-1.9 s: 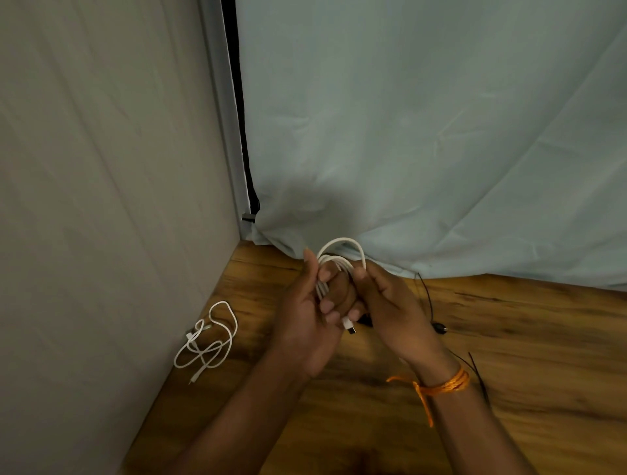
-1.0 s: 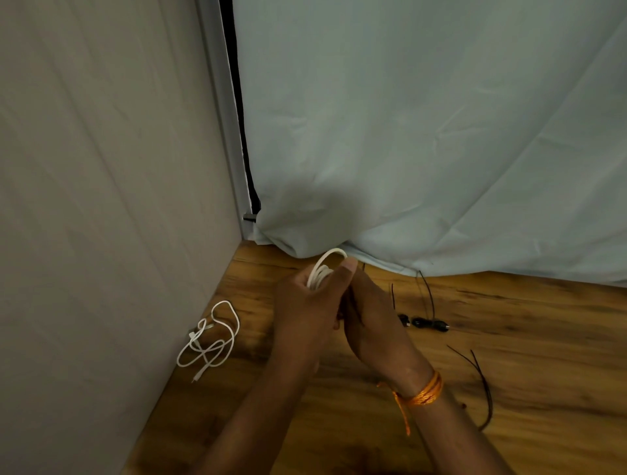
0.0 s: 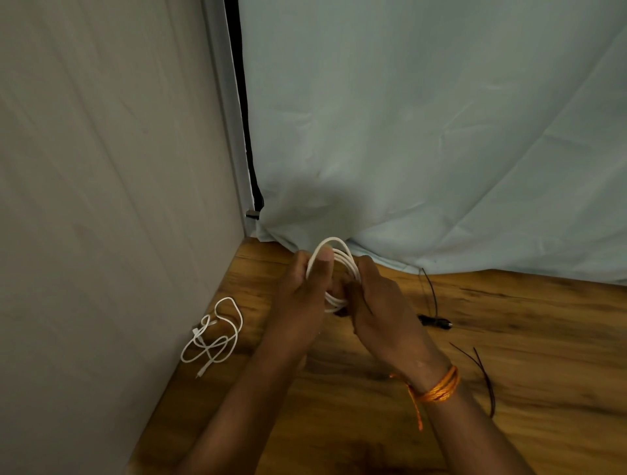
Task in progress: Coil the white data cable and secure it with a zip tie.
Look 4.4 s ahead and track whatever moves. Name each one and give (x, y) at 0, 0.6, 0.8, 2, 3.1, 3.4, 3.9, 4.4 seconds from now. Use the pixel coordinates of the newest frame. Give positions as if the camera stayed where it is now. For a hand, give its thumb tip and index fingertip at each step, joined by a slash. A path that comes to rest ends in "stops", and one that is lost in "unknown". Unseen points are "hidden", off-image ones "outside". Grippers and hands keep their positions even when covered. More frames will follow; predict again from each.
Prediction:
white data cable: (335, 269) (340, 279) (339, 275) (352, 296) (363, 289) (363, 281) (372, 281) (408, 321)
left hand: (332, 250)/(338, 271) (333, 261)/(328, 271) (322, 261)/(322, 266) (342, 286)/(344, 261) (334, 273)/(334, 281) (368, 293)/(366, 266) (380, 282)/(376, 273) (407, 323)/(406, 316)
right hand: (347, 277)/(343, 279) (351, 278)/(356, 278) (337, 307)/(338, 263) (348, 298)/(347, 242) (357, 288)/(352, 274) (368, 284)/(370, 273) (382, 285)/(384, 275) (436, 319)/(430, 310)

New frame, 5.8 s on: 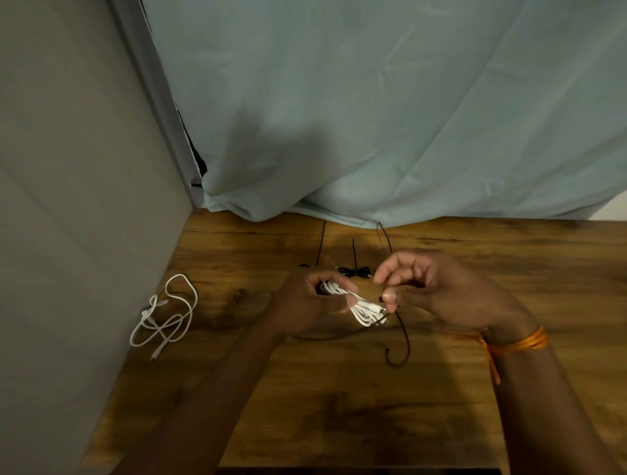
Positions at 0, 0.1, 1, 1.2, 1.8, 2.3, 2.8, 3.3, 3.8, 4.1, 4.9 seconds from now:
white data cable: (355, 303) (365, 306) (319, 246) (322, 247) (327, 254) (311, 248) (304, 253) (305, 247) stops
black zip tie: (367, 326) (374, 350) (339, 297) (369, 266) (341, 302) (326, 300) (312, 303) (300, 279) (303, 248) (301, 247) (304, 240)
left hand: (358, 302)/(358, 290) (368, 304)/(368, 286) (319, 242)/(316, 235) (318, 247)/(316, 234) (320, 251)/(320, 232) (299, 246)/(305, 229) (300, 241)/(302, 240) (298, 237)/(299, 237) (297, 235)/(300, 229) (295, 237)/(300, 231) (300, 242)/(306, 234)
right hand: (381, 297)/(373, 284) (368, 294)/(364, 273) (339, 270)/(340, 279) (370, 246)/(369, 245) (330, 270)/(327, 270) (322, 284)/(314, 274) (323, 262)/(316, 250) (297, 303)/(291, 295) (309, 258)/(295, 285) (306, 261)/(291, 287) (312, 250)/(296, 277)

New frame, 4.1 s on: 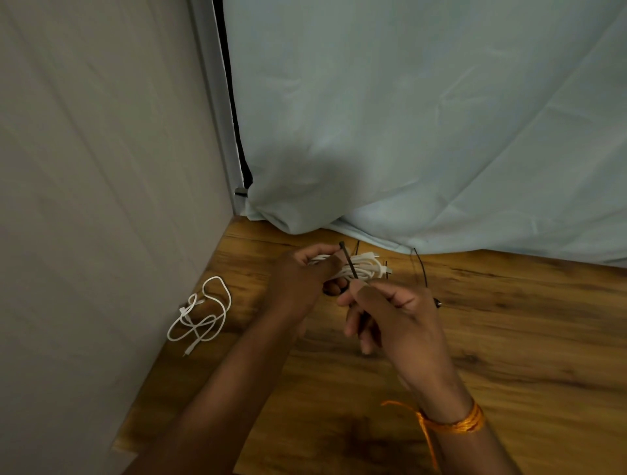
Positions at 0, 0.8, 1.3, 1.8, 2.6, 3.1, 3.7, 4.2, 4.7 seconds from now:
white data cable: (353, 266) (354, 267) (361, 281) (356, 283) (363, 283) (365, 288) (369, 299) (338, 295) (309, 271)
black zip tie: (352, 266) (356, 260) (362, 288) (355, 276) (359, 257) (365, 249) (370, 248) (353, 256) (308, 241)
left hand: (342, 256)/(347, 250) (348, 261)/(355, 254) (357, 264)/(361, 261) (350, 269)/(356, 263) (351, 267)/(361, 261) (357, 271)/(365, 275) (366, 287)/(366, 288) (337, 284)/(335, 283) (306, 264)/(303, 260)
right hand: (358, 281)/(341, 304) (363, 271)/(345, 295) (369, 233)/(366, 248) (354, 230)/(349, 234) (350, 243)/(351, 255) (362, 229)/(359, 240) (370, 226)/(366, 236) (358, 237)/(354, 239) (311, 280)/(307, 267)

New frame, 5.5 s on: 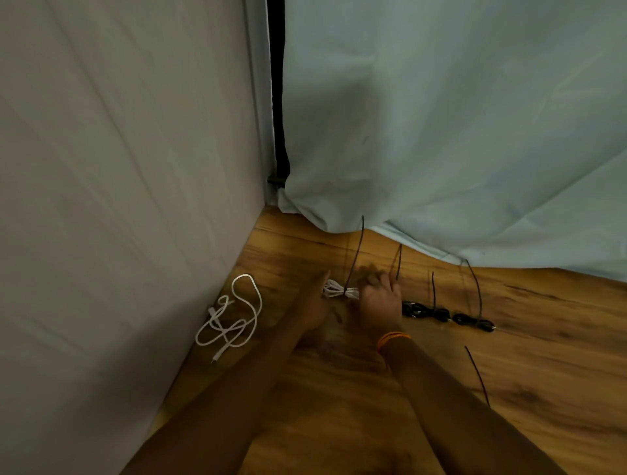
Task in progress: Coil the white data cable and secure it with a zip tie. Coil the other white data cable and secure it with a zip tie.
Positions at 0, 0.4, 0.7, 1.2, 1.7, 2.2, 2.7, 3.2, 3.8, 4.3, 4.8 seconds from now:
white data cable: (342, 290) (354, 300) stops
white data cable: (230, 317) (230, 317) (229, 316) (360, 388) (406, 353) (407, 329) (397, 454) (451, 461) (425, 461) (422, 380) (484, 368)
black zip tie: (356, 256) (385, 269) stops
left hand: (327, 297)/(327, 270) (283, 316)/(282, 303) (260, 336)/(256, 319) (367, 331)/(366, 320) (319, 274)/(330, 267) (326, 166)/(350, 168) (461, 278)/(456, 271) (476, 327)/(466, 320) (460, 289)/(489, 323) (404, 261)/(421, 282) (443, 306)/(464, 380)
right hand: (350, 300)/(361, 286) (352, 335)/(358, 317) (328, 346)/(331, 323) (353, 345)/(346, 337) (432, 362)/(428, 351) (387, 397)/(391, 383) (419, 342)/(475, 285) (450, 301)/(429, 279) (397, 333)/(387, 354) (391, 364)/(383, 377) (450, 317)/(468, 329)

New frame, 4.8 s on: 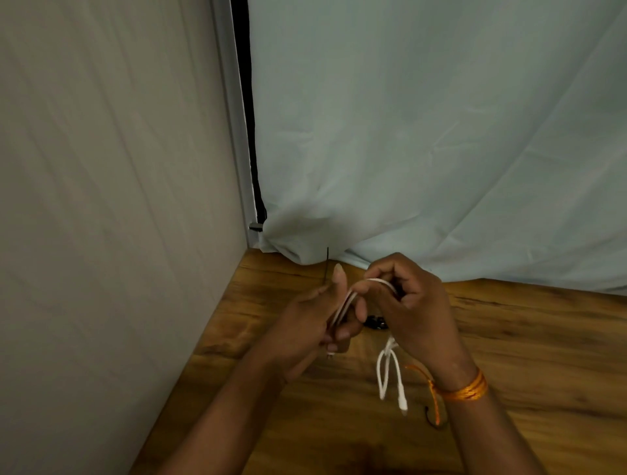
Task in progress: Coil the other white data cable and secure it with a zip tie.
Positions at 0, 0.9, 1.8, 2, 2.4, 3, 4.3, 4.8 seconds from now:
white data cable: (367, 299) (324, 290) (330, 272) (324, 266) (314, 271) (349, 295) (387, 297) (305, 253)
left hand: (347, 270)/(366, 317) (348, 288)/(340, 307) (286, 240)/(300, 272) (282, 224)/(300, 255) (294, 221)/(313, 234) (336, 273)/(337, 304) (383, 272)/(378, 311) (311, 230)/(318, 252)
right hand: (358, 282)/(364, 284) (324, 354)/(314, 360) (366, 321)/(352, 294) (360, 332)/(342, 318) (333, 374)/(317, 372) (378, 291)/(361, 291) (364, 290)/(360, 273) (338, 337)/(323, 335)

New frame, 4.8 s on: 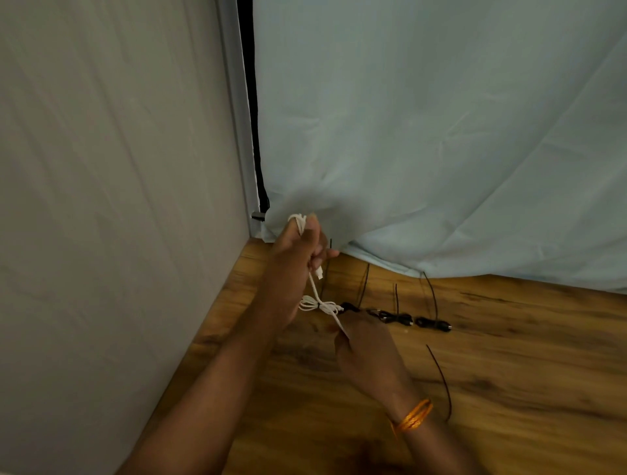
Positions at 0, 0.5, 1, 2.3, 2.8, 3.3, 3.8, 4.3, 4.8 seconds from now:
white data cable: (307, 245) (337, 273) (380, 295) (359, 286) (349, 297) (346, 318) (347, 299) (339, 307) (346, 316)
left hand: (314, 222)/(320, 244) (355, 270)/(344, 289) (382, 298)/(370, 342) (367, 260)/(369, 309) (360, 268)/(362, 258) (355, 293)/(349, 301) (344, 302)/(347, 298) (337, 302)/(339, 299) (330, 333)/(348, 283)
right hand: (339, 332)/(324, 329) (370, 307)/(359, 318) (378, 290)/(368, 286) (356, 292)/(362, 299) (365, 279)/(366, 281) (349, 287)/(346, 307) (332, 312)/(343, 304) (342, 320)/(342, 306) (347, 332)/(342, 306)

